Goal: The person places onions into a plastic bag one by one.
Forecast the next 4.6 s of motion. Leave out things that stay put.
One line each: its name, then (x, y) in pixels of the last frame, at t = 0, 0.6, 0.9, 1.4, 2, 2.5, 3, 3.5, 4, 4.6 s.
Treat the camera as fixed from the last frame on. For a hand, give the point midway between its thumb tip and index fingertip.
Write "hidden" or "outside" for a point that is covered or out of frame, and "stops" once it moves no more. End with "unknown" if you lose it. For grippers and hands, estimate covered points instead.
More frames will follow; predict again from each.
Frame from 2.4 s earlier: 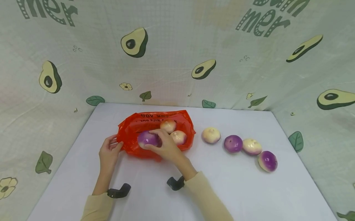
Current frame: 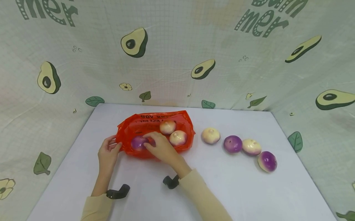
right hand: (143, 142) (164, 141) (181, 139) (211, 138) (228, 140) (237, 142) (239, 144) (239, 143) (236, 141) (235, 142)

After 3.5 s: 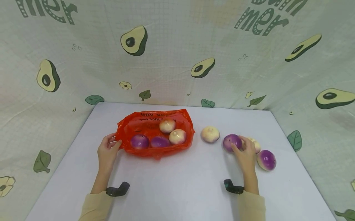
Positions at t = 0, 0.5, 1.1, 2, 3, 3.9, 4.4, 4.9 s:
purple and white onion: (232, 143) (232, 142) (231, 142) (230, 140) (210, 131) (189, 134) (176, 135) (162, 135)
right hand: (238, 141) (236, 140) (234, 141) (235, 139) (213, 131) (189, 133) (176, 135) (160, 134)

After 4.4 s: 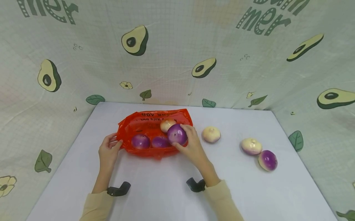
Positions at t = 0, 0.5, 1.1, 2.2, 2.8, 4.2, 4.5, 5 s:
purple and white onion: (177, 135) (163, 135) (157, 133) (149, 131) (147, 138) (148, 141) stops
right hand: (177, 135) (161, 134) (156, 131) (146, 131) (142, 139) (155, 136) (162, 134) (180, 130)

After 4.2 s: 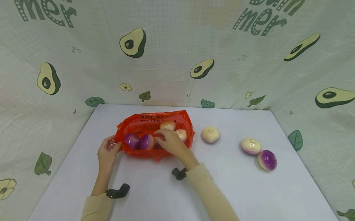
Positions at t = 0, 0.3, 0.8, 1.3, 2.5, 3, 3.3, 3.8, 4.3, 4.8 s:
right hand: (154, 137) (160, 135) (179, 131) (194, 129) (214, 132) (213, 135) stops

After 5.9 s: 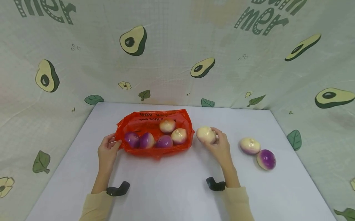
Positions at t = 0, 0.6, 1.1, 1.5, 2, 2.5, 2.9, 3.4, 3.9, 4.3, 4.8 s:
cream-topped onion: (206, 136) (188, 132) (171, 131) (163, 132) (159, 130) stops
right hand: (208, 136) (190, 132) (171, 133) (164, 132) (159, 129) (158, 132) (160, 132) (163, 130) (168, 129) (178, 131) (194, 134)

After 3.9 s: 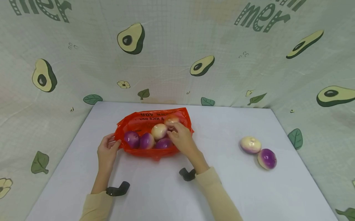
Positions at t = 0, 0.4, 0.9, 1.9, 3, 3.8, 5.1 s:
right hand: (167, 129) (177, 131) (194, 134) (237, 142) (272, 156) (271, 157) (272, 160)

